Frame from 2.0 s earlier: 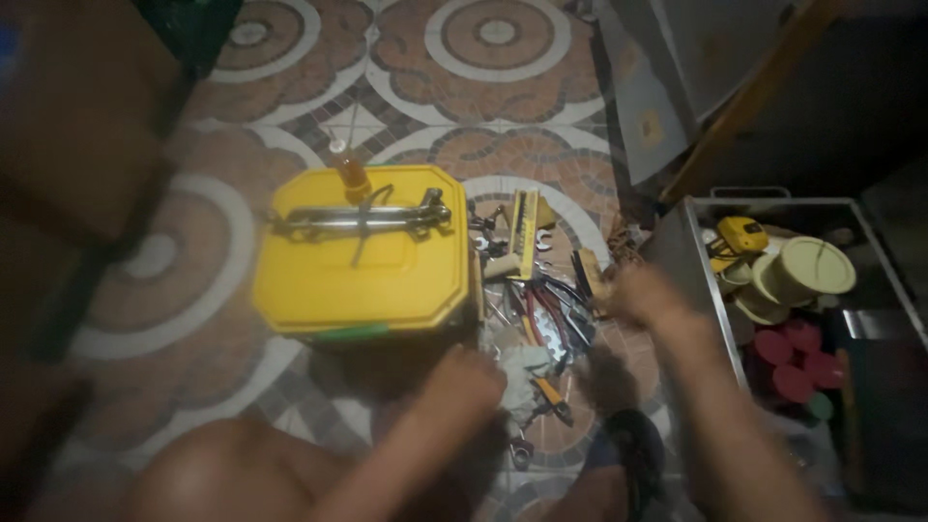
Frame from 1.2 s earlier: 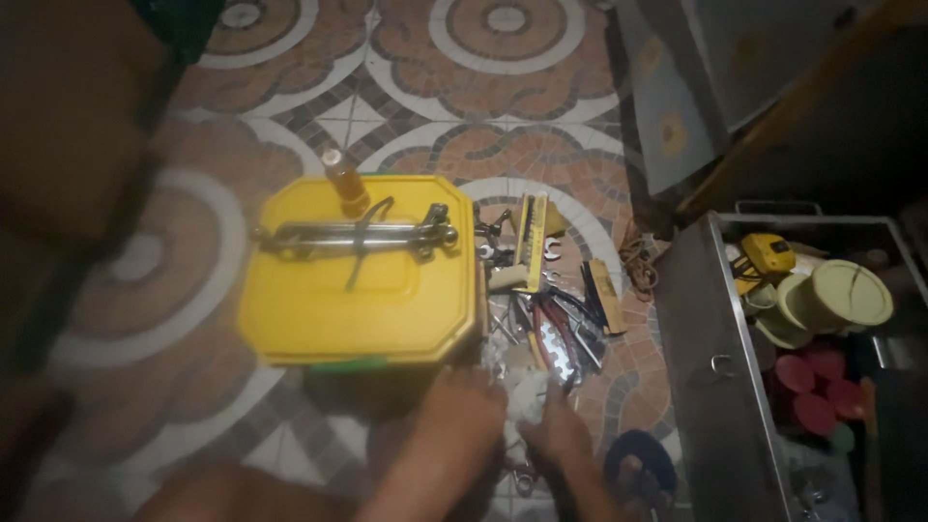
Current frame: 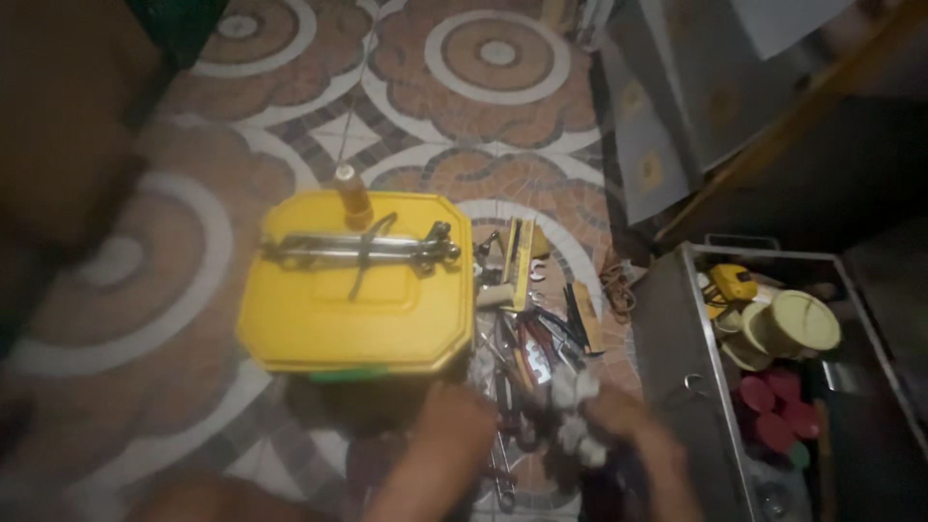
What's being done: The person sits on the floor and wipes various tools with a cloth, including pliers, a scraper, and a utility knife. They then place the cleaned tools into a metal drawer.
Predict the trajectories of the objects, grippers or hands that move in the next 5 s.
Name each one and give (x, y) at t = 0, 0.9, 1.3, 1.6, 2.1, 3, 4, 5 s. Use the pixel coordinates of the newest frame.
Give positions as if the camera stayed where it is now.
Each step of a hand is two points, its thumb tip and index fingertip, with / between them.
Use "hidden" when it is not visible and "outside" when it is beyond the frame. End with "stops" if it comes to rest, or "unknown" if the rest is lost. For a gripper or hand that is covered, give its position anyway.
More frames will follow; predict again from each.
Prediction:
paintbrush with orange handle: hidden (496, 253) (502, 263) (515, 278) (521, 330) (532, 361) (535, 360) (561, 367)
white wiping cloth: (576, 413) (563, 308) (594, 354) (648, 348) (578, 373) (569, 338) (538, 413) (669, 345)
left hand: (488, 443)/(484, 421) (512, 331)/(527, 314) (522, 337)/(546, 309) (505, 351)/(511, 340) (520, 381)/(533, 393) (509, 425)/(502, 394) (500, 425)/(498, 392) (524, 444)/(511, 406)
right hand: (585, 397)/(580, 389) (553, 323)/(534, 310) (576, 340)/(549, 329) (660, 342)/(634, 318) (543, 411)/(535, 364) (574, 353)/(576, 318) (531, 452)/(529, 416) (706, 311)/(681, 317)

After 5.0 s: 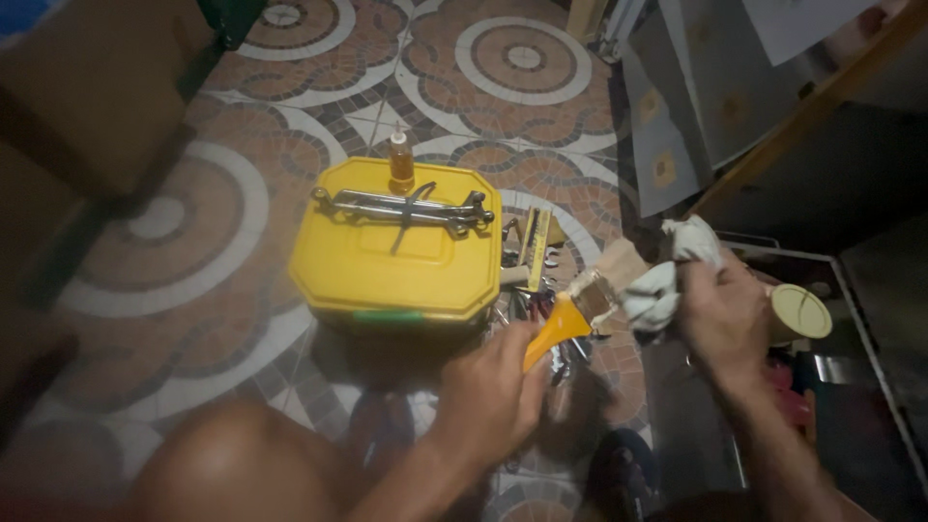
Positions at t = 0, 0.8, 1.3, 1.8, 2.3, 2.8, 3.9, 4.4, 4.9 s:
paintbrush with orange handle: (576, 309) (572, 321) (573, 292) (567, 326) (555, 282) (557, 281) (534, 270) (547, 267) (571, 294)
white wiping cloth: (670, 276) (624, 301) (633, 261) (581, 282) (581, 314) (566, 310) (585, 285) (533, 307) (662, 271)
left hand: (545, 365)/(534, 334) (545, 365)/(541, 324) (534, 334)/(558, 361) (540, 354)/(548, 379) (522, 326)/(537, 357) (525, 323)/(534, 360) (501, 312)/(519, 347) (501, 331)/(523, 338) (527, 327)/(543, 365)
right hand: (700, 267)/(678, 275) (627, 302)/(625, 285) (672, 266)/(653, 263) (603, 258)/(600, 253) (612, 276)/(587, 294) (592, 268)/(573, 279) (595, 286)/(582, 325) (533, 335)/(533, 336) (689, 273)/(661, 293)

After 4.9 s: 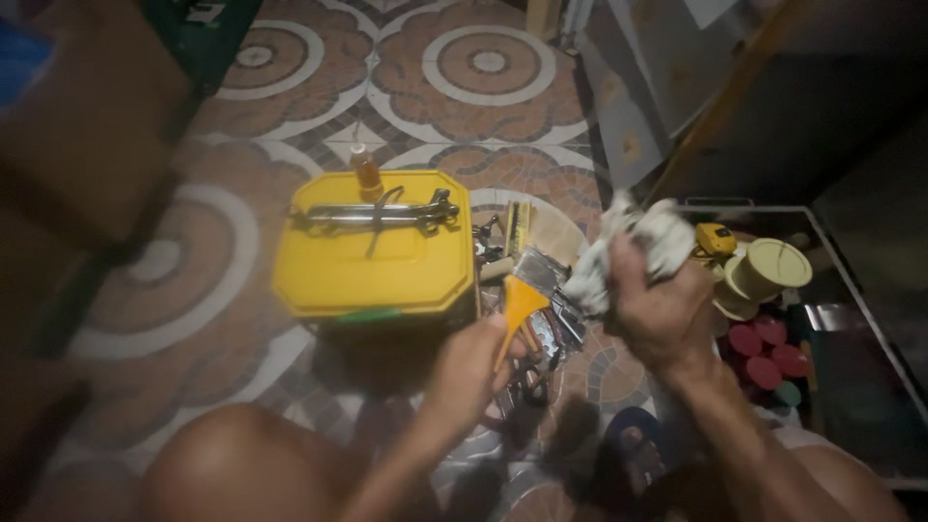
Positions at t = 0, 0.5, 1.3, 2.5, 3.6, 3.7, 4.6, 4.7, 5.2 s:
paintbrush with orange handle: (529, 284) (528, 313) (501, 285) (873, 197) (687, 339) hidden hidden hidden hidden
white wiping cloth: (631, 249) (559, 255) (509, 359) (531, 366) stops
left hand: (492, 322)/(514, 356) (503, 343)/(519, 374) (478, 337)/(491, 353) (767, 353)/(764, 326) (701, 406)/(722, 376) (696, 408)/(719, 378) (676, 398)/(690, 378) (652, 382)/(661, 366) (515, 348)/(530, 323)
right hand: (625, 245)/(608, 268) (541, 277)/(558, 274) (537, 337)/(550, 330) (881, 252)/(852, 255) (699, 358)/(691, 350) (687, 355)/(681, 346) (713, 310)/(710, 305) (708, 297)/(705, 291) (588, 230)/(594, 224)

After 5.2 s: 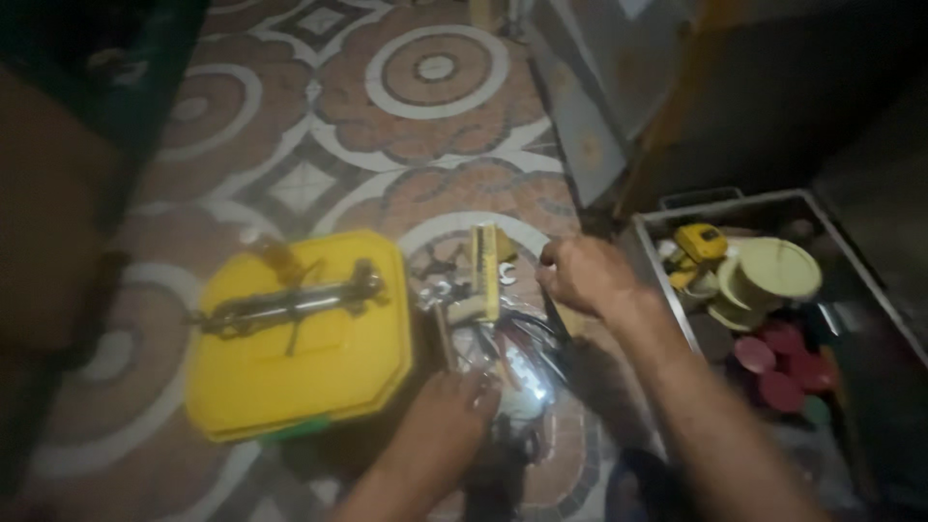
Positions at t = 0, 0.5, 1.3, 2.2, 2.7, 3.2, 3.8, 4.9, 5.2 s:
folded tan sandpaper sheet: (568, 316) (568, 316) (561, 314) (555, 312) (497, 280) (459, 319) (426, 254) (425, 305) (423, 301)
tan and black sandpaper bundle with rubber band: (444, 336) (444, 336) (444, 336) (444, 336) hidden hidden hidden (471, 366) (474, 357)
left hand: (470, 435)/(485, 400) (483, 405)/(485, 381) (486, 436)/(482, 420) (462, 440)/(462, 416) (496, 331)/(477, 310) (458, 318)/(461, 326) (413, 308)/(404, 302) (404, 331)/(412, 340) (404, 335)/(413, 345)
right hand: (542, 275)/(551, 264) (513, 341)/(519, 343) (566, 345)/(589, 319) (568, 343)/(576, 347) (539, 322)/(534, 327) (489, 344)/(481, 328) (450, 299)/(443, 287) (439, 356)/(444, 343) (451, 348)/(454, 340)

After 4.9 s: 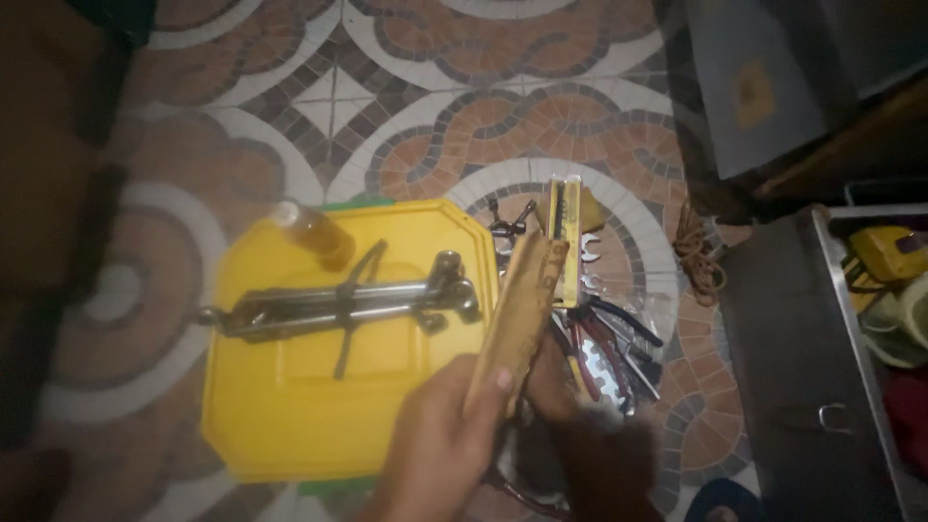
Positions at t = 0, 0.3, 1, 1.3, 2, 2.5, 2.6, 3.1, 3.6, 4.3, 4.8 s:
folded tan sandpaper sheet: (518, 322) (513, 315) (519, 338) (504, 382) (543, 450) (564, 456) (566, 465) (570, 482) outside outside outside
tan and black sandpaper bundle with rubber band: (539, 370) (544, 356) (661, 284) (565, 344) (588, 424) (600, 443) (603, 449) (602, 465) (664, 514) outside outside
left hand: (498, 376)/(500, 377) (495, 379)/(500, 383) (492, 404)/(496, 376) (464, 439)/(505, 420) outside/(543, 503) outside/(550, 516) outside/(548, 511) outside/(562, 501) outside outside outside
right hand: (501, 349)/(506, 332) (516, 340)/(517, 327) (662, 342)/(646, 304) (559, 429)/(560, 387) outside/(664, 458) outside/(627, 504) outside/(627, 521) outside (755, 498)/(735, 507) (807, 465)/(797, 470) (771, 478)/(759, 482)

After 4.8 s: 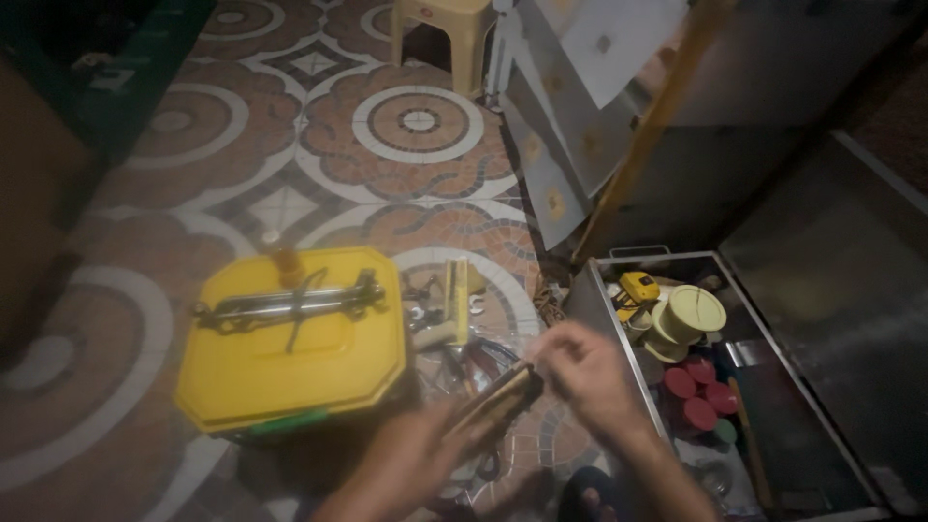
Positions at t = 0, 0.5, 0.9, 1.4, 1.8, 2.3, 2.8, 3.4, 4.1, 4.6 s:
folded tan sandpaper sheet: (489, 400) (481, 388) (444, 381) (481, 425) (506, 417) (434, 373) (499, 415) (518, 483) (466, 406) (462, 409)
tan and black sandpaper bundle with rubber band: (503, 407) (494, 395) (460, 387) (496, 430) (526, 416) (455, 402) (508, 422) (522, 494) (494, 429) (477, 442)
left hand: (468, 435)/(473, 406) (463, 424)/(458, 406) (443, 410)/(440, 405) (467, 456)/(459, 439) (481, 455)/(476, 441) (436, 389)/(436, 375) (462, 456)/(457, 448) (491, 510)/(489, 490) (467, 421)/(473, 414) (461, 424)/(445, 403)
right hand: (545, 342)/(542, 348) (564, 349)/(563, 360) (599, 340)/(584, 336) (502, 459)/(495, 384) (509, 438)/(512, 408) (500, 491)/(480, 485) outside/(437, 467) (525, 394)/(546, 375) (526, 413)/(533, 407) (502, 429)/(509, 422)

